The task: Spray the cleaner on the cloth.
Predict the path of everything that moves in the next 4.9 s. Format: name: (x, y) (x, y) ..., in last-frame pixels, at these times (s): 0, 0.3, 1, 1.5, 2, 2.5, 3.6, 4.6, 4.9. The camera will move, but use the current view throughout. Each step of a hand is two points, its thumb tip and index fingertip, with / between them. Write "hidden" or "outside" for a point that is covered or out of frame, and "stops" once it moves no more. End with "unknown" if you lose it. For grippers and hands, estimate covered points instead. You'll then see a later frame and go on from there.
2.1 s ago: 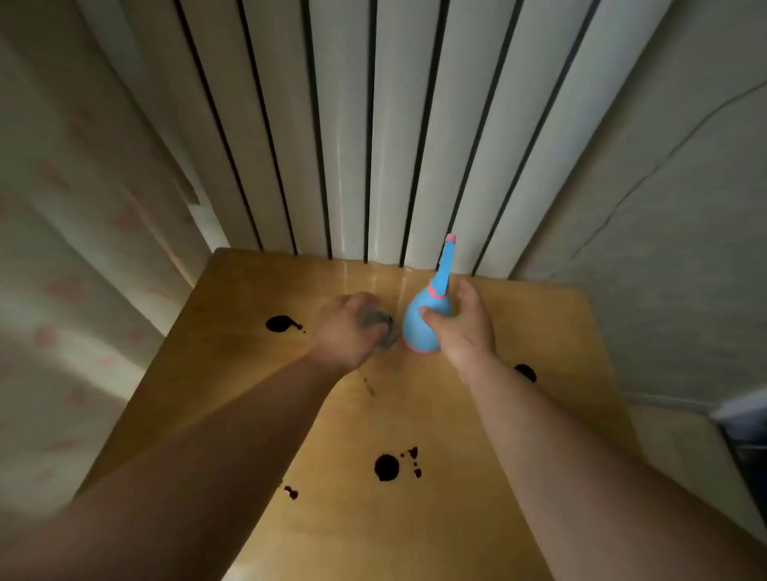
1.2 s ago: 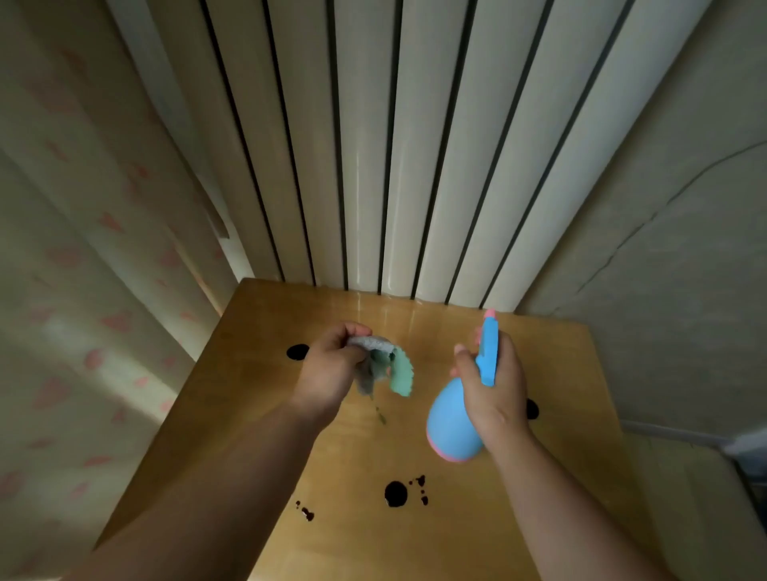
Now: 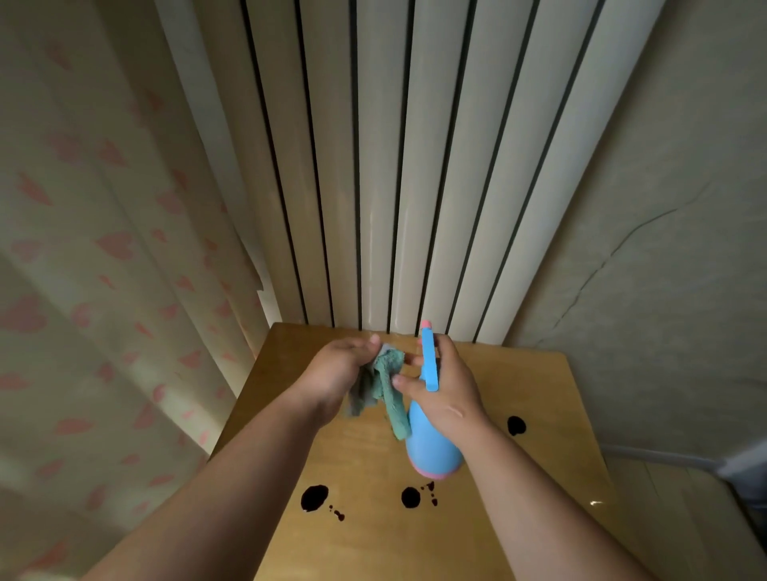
blue and pink spray bottle: (433, 419) (435, 416) (435, 426) (438, 423) (450, 423) (459, 413) (451, 459) (455, 462) (446, 458)
green and grey cloth: (382, 385) (386, 392) (378, 373) (381, 400) (387, 398) (359, 351) (353, 355) (337, 346) (350, 362)
left hand: (380, 335)/(393, 361) (392, 375)/(377, 364) (366, 333)/(387, 345) (346, 367)/(364, 362) (373, 349)/(389, 360) (314, 323)/(363, 323) (288, 321)/(357, 318) (271, 315)/(338, 317) (294, 324)/(360, 330)
right hand: (392, 377)/(414, 339) (425, 363)/(429, 334) (395, 360)/(420, 336) (405, 369)/(412, 339) (420, 350)/(437, 324) (434, 341)/(436, 325) (389, 388)/(391, 374) (403, 400)/(387, 371) (399, 394)/(382, 364)

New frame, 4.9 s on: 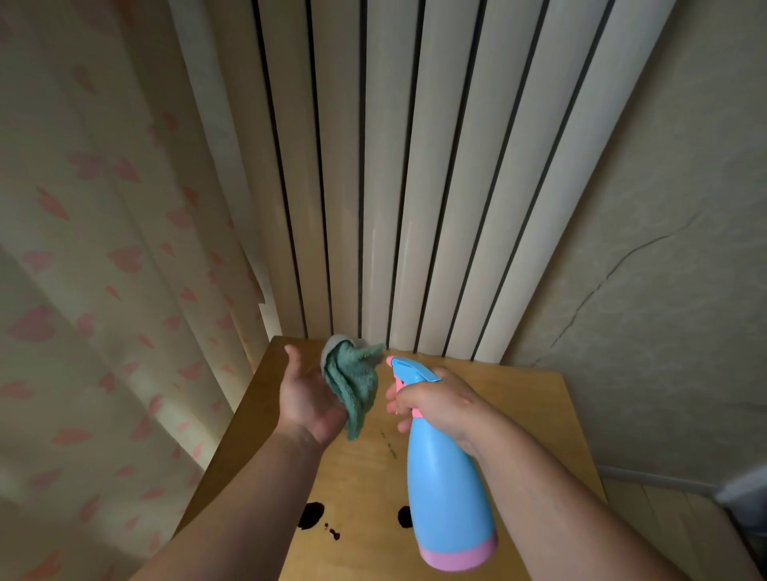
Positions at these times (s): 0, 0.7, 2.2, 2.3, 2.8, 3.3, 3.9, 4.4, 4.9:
blue and pink spray bottle: (445, 476) (442, 481) (440, 484) (436, 476) (437, 462) (465, 404) (448, 389) stops
green and grey cloth: (351, 377) (360, 387) (355, 389) (360, 389) (365, 381) (360, 392) (379, 382) (379, 424) (358, 428)
left hand: (297, 338)/(362, 346) (308, 346)/(368, 351) (304, 345)/(359, 351) (310, 344)/(364, 352) (320, 335)/(375, 343) (319, 349)/(364, 355) (338, 343)/(379, 349) (364, 393)/(380, 397) (324, 420)/(324, 414)
right hand: (400, 411)/(383, 380) (401, 417)/(396, 396) (393, 421)/(383, 399) (399, 413)/(395, 399) (401, 403)/(395, 390) (463, 352)/(477, 356) (432, 364)/(452, 362) (401, 395)/(375, 413) (371, 410)/(365, 408)

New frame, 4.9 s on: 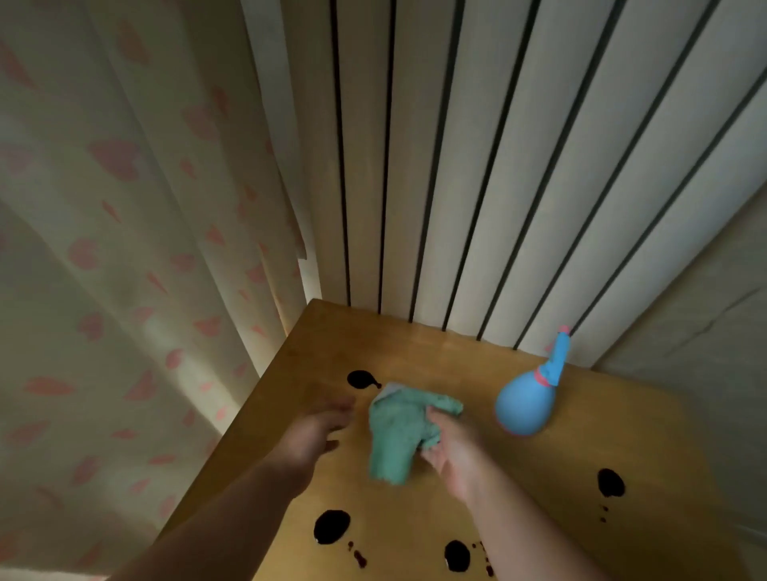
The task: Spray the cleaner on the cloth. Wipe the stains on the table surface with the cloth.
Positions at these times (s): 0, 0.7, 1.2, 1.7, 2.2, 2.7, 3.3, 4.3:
green and grey cloth: (401, 428) (374, 371) (363, 373) (359, 377) (358, 380) (355, 390) (354, 406) (346, 445)
left hand: (360, 414)/(360, 404) (303, 454)/(317, 381) (304, 456)/(316, 379) (308, 453)/(319, 379) (309, 455)/(317, 378) (307, 450)/(318, 379) (306, 448)/(317, 378) (299, 452)/(304, 402)
right hand: (422, 407)/(413, 403) (378, 360)/(389, 346) (351, 378)/(347, 359) (335, 402)/(337, 370) (339, 386)/(337, 372) (337, 401)/(336, 382) (336, 418)/(335, 395) (340, 457)/(337, 435)

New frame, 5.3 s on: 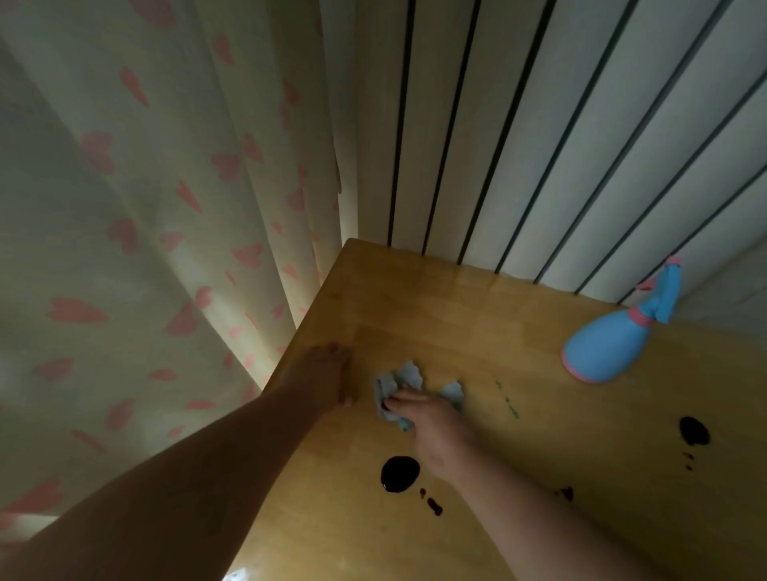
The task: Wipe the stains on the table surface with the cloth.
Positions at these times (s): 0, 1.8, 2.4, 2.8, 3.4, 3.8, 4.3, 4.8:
green and grey cloth: (410, 394) (417, 436) (399, 476) (394, 479) (392, 459) (405, 445) (370, 466) (400, 456)
left hand: (350, 400)/(348, 345) (339, 420)/(349, 397) (337, 421)/(353, 387) (334, 425)/(351, 391) (336, 417)/(351, 386) (337, 426)/(348, 402) (333, 423)/(351, 392) (332, 429)/(350, 392)
right hand: (395, 419)/(387, 400) (426, 435)/(413, 421) (403, 482)/(396, 439) (396, 480)/(397, 463) (403, 428)/(395, 420) (415, 413)/(413, 407) (372, 475)/(366, 435) (416, 469)/(412, 460)

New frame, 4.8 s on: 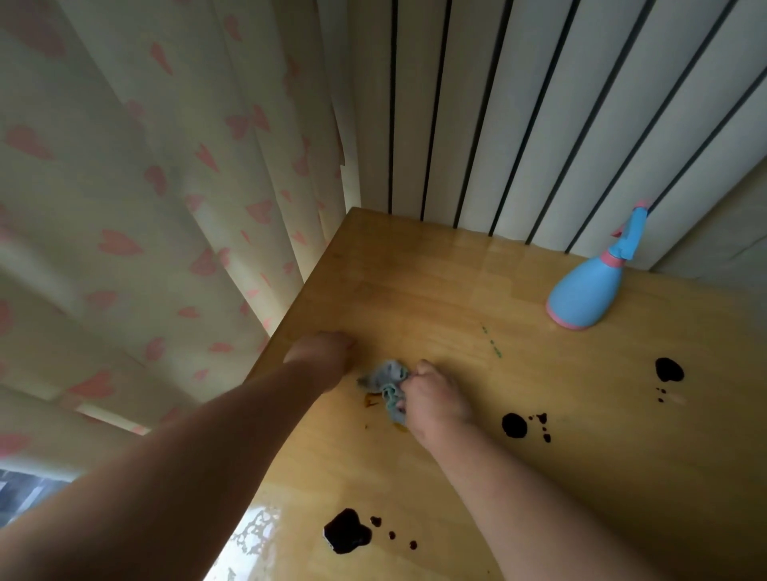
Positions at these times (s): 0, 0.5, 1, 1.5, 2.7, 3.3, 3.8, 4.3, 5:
green and grey cloth: (391, 386) (368, 388) (362, 391) (383, 382) (395, 387) (353, 417) (424, 364) (402, 371) (384, 398)
right hand: (404, 395)/(402, 390) (394, 410)/(371, 370) (378, 400)/(355, 368) (395, 398)/(380, 364) (415, 396)/(395, 367) (368, 433)/(348, 408) (450, 387)/(426, 353) (423, 370)/(408, 352) (396, 405)/(382, 387)

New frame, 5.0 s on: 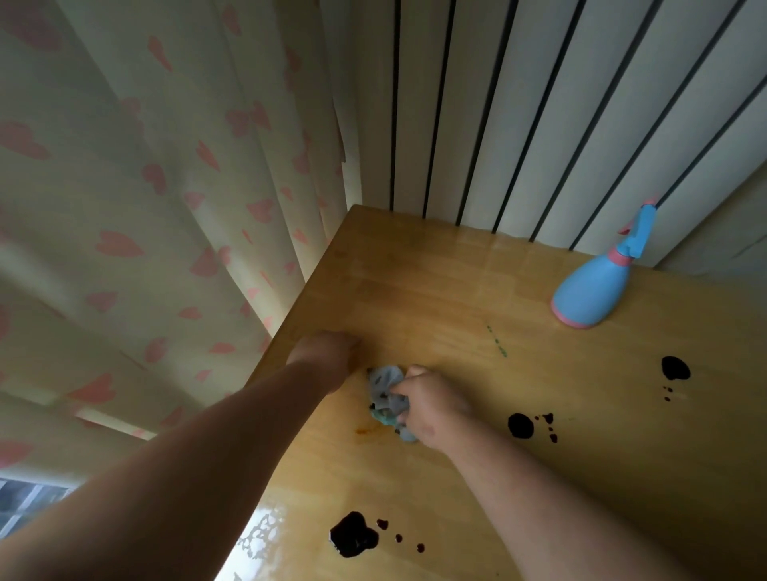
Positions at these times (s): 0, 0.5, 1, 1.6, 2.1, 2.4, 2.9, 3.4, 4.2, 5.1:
green and grey cloth: (389, 399) (373, 422) (361, 412) (427, 367) (418, 392) (412, 371) (370, 386) (397, 454) (402, 531) (333, 526)
left hand: (340, 361)/(354, 329) (338, 361)/(355, 328) (338, 365)/(354, 330) (339, 363)/(355, 328) (343, 363)/(357, 332) (343, 360)/(358, 326) (340, 363)/(356, 336) (344, 398)/(353, 373) (308, 487)/(346, 437) (297, 479)/(328, 442)
right hand: (402, 406)/(387, 388) (372, 431)/(365, 389) (348, 400)/(366, 384) (433, 352)/(445, 343) (429, 393)/(419, 381) (421, 372)/(416, 351) (377, 384)/(371, 369) (407, 453)/(397, 423) (413, 536)/(400, 508) (334, 546)/(336, 506)

